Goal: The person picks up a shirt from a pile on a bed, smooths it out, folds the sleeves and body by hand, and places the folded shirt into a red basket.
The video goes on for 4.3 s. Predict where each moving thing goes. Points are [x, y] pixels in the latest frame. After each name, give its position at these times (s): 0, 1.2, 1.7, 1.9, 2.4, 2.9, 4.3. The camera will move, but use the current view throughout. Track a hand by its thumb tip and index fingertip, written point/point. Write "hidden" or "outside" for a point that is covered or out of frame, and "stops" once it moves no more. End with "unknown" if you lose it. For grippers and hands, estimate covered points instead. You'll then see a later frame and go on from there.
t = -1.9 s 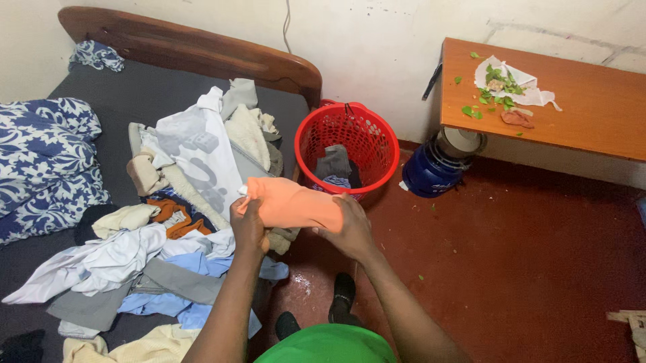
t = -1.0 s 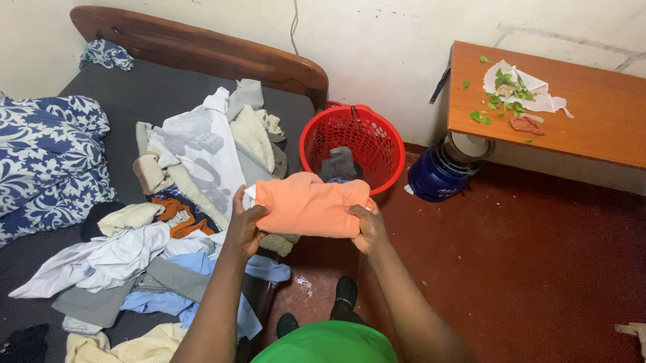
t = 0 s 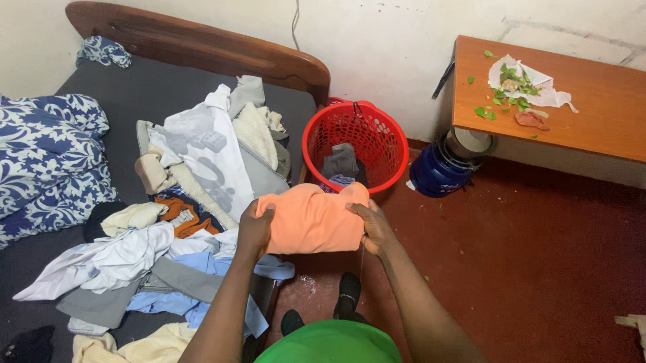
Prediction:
peach-orange shirt: [311, 220] [309, 222] [308, 225] [315, 223] [326, 236] [320, 230] [312, 237]
left hand: [273, 205]/[274, 199] [260, 201]/[265, 196] [265, 195]/[273, 189] [279, 192]/[285, 185] [291, 190]/[296, 186] [288, 188]/[258, 172] [284, 195]/[302, 202]
right hand: [350, 204]/[350, 196] [358, 196]/[346, 199] [333, 205]/[347, 183] [304, 239]/[308, 192] [312, 243]/[294, 201] [309, 220]/[311, 189] [314, 211]/[321, 191]

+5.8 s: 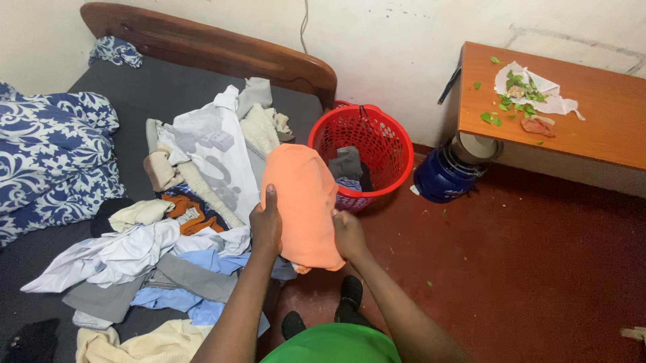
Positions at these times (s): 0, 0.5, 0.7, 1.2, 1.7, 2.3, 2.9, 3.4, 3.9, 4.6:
peach-orange shirt: [303, 207] [304, 207] [303, 207] [313, 211] [318, 215] [323, 209] [325, 197] [314, 196] [309, 199] [332, 207]
left hand: [270, 186]/[282, 198] [269, 188]/[287, 198] [269, 188]/[283, 194] [287, 188]/[300, 194] [293, 197]/[301, 215] [315, 198]/[294, 179] [306, 190]/[296, 188] [274, 187]/[282, 186] [257, 196]/[267, 189] [326, 246]/[333, 197]
right hand: [333, 212]/[335, 226] [331, 207]/[322, 215] [341, 194]/[337, 204] [322, 196]/[318, 184] [316, 216]/[324, 186] [324, 226]/[327, 187] [321, 233]/[321, 192] [319, 233]/[324, 201] [331, 229]/[329, 206] [349, 225]/[344, 212]

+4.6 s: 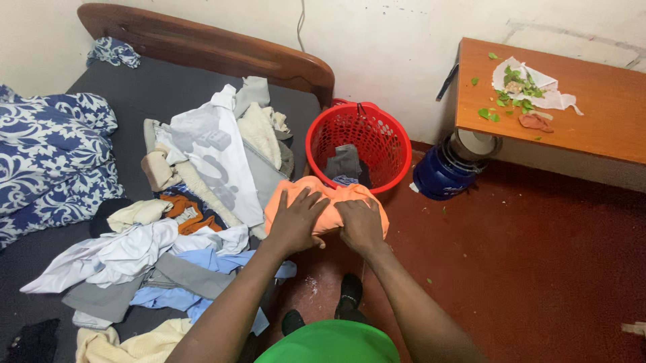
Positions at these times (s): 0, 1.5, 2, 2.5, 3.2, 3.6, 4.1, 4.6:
peach-orange shirt: [327, 207] [352, 172] [354, 159] [357, 140] [367, 131] [366, 142] [364, 143] [362, 138]
left hand: [322, 246]/[328, 197] [353, 174]/[340, 146] [368, 168]/[349, 161] [372, 142]/[347, 144] [374, 110]/[372, 85] [357, 127]/[367, 96] [355, 114]/[356, 102] [357, 86]/[349, 81]
right hand: [344, 224]/[339, 211] [390, 171]/[397, 157] [401, 162]/[410, 153] [401, 139]/[408, 139] [393, 122]/[402, 114] [396, 123]/[402, 114] [399, 124]/[410, 114] [402, 119]/[413, 121]

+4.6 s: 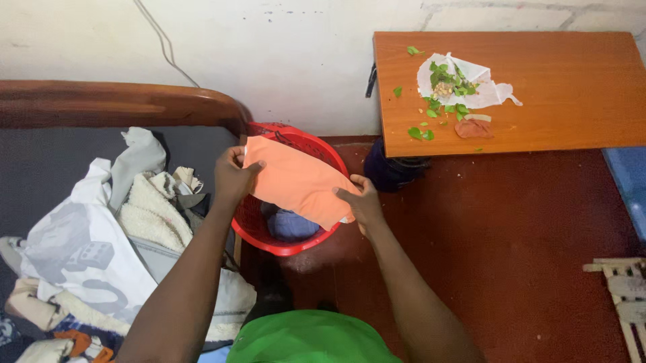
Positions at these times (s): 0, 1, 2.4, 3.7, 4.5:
peach-orange shirt: [299, 182] [302, 185] [305, 210] stops
left hand: [263, 162]/[252, 153] [276, 153]/[281, 139] [262, 157]/[260, 139] [246, 270]/[266, 263] outside
right hand: [335, 190]/[351, 176] [323, 193]/[336, 187] [312, 196]/[332, 198] [319, 253]/[314, 249] [226, 360]/[222, 354]

